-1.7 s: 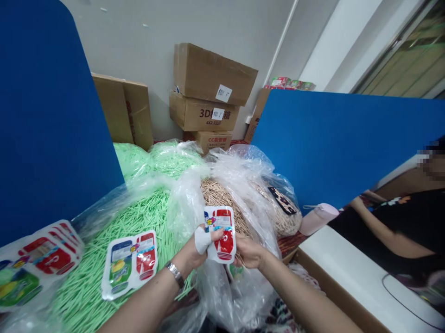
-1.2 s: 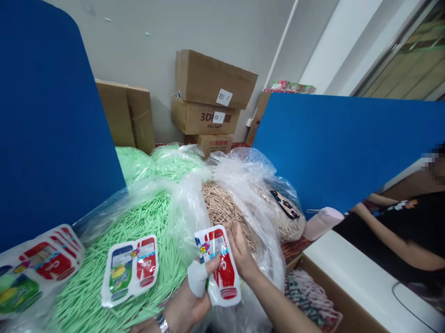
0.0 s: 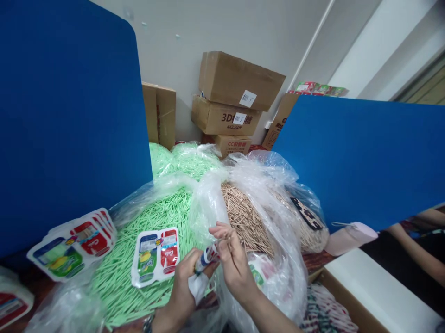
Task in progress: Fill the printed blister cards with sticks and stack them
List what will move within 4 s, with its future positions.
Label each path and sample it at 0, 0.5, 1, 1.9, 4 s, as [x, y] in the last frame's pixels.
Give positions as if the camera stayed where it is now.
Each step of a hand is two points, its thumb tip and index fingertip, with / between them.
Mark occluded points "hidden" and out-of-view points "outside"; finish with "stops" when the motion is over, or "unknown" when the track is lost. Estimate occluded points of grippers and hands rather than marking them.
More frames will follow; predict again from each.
printed green and red blister card: [208, 257] [201, 256] [183, 260] [155, 264] [164, 263]
left hand: [216, 262]/[212, 269] [210, 264]/[207, 259] [187, 264]/[180, 270] [159, 275]/[143, 288] [165, 273]/[159, 284]
right hand: [224, 241]/[216, 236] [214, 247]/[207, 225] [181, 259]/[194, 260] [209, 285]/[208, 287] [198, 239]/[197, 248]

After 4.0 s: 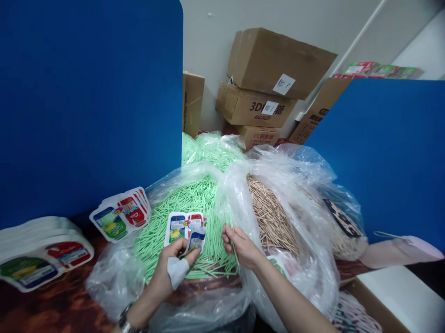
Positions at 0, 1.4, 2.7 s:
printed green and red blister card: [195, 241] [208, 241] [171, 241]
left hand: [197, 250]/[191, 258] [205, 253]/[207, 257] [170, 243]/[170, 237]
right hand: [227, 225]/[225, 233] [223, 230]/[213, 221] [204, 225]/[201, 220]

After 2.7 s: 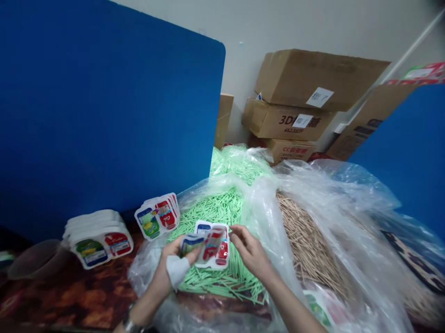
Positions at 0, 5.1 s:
printed green and red blister card: [202, 247] [151, 218]
printed green and red blister card: [212, 232] [264, 298]
left hand: [201, 248]/[201, 242] [270, 316]/[259, 319]
right hand: [233, 237]/[229, 231] [334, 275]/[323, 271]

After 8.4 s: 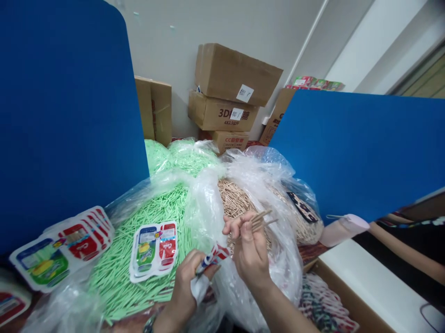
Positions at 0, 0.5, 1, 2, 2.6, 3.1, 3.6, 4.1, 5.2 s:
printed green and red blister card: [211, 259] [206, 259] [190, 256] [156, 257] [162, 258] [167, 258] [164, 261] [156, 258] [165, 255]
bunch of tan sticks: [254, 223] [221, 241] hidden hidden hidden hidden hidden hidden hidden
bunch of green sticks: hidden hidden hidden hidden hidden hidden [200, 258] [195, 256] [174, 245]
left hand: [214, 265]/[210, 273] [212, 262]/[208, 271] [200, 261]/[194, 260] [154, 269]/[139, 282] [161, 273]/[143, 286] [165, 275]/[152, 288] [162, 275]/[152, 286] [159, 271]/[155, 279] [165, 274]/[164, 281]
right hand: [245, 224]/[241, 223] [224, 239]/[220, 222] [190, 251]/[198, 249] [212, 269]/[208, 269] [215, 265]/[210, 265] [205, 269]/[206, 267] [204, 262]/[204, 263] [193, 251]/[191, 256] [172, 255]/[169, 234]

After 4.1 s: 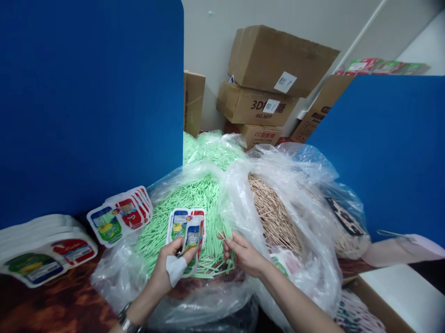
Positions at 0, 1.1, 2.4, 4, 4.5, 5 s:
printed green and red blister card: [193, 237] [204, 236] [142, 225] [124, 213] stops
printed green and red blister card: [183, 224] [183, 224] [183, 224] [209, 250] [217, 249] [233, 259]
bunch of green sticks: [227, 242] [216, 229] hidden hidden hidden hidden
left hand: [195, 248]/[191, 255] [203, 252]/[204, 258] [142, 224]/[142, 221] [217, 250]/[212, 254] [233, 261]/[230, 255] [231, 258]/[231, 262]
right hand: [226, 237]/[222, 242] [215, 237]/[210, 217] [201, 224]/[200, 219] [223, 240]/[220, 246] [228, 232]/[233, 214] [253, 229]/[246, 222]

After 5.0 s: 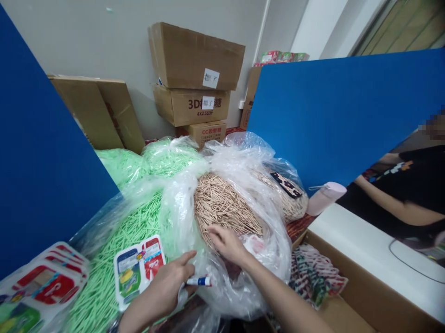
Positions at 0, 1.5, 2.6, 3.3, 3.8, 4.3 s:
printed green and red blister card: [197, 281] [207, 276] [198, 272] [190, 269] stops
left hand: [190, 284]/[191, 290] [192, 273]/[196, 277] [183, 276]/[187, 282] [175, 276]/[178, 281] [180, 281]/[184, 285] [176, 280]/[180, 284]
right hand: [213, 235]/[206, 230] [213, 215]/[215, 198] [205, 241]/[205, 212] [223, 226]/[207, 213] [222, 242]/[205, 215] [215, 231]/[203, 223]

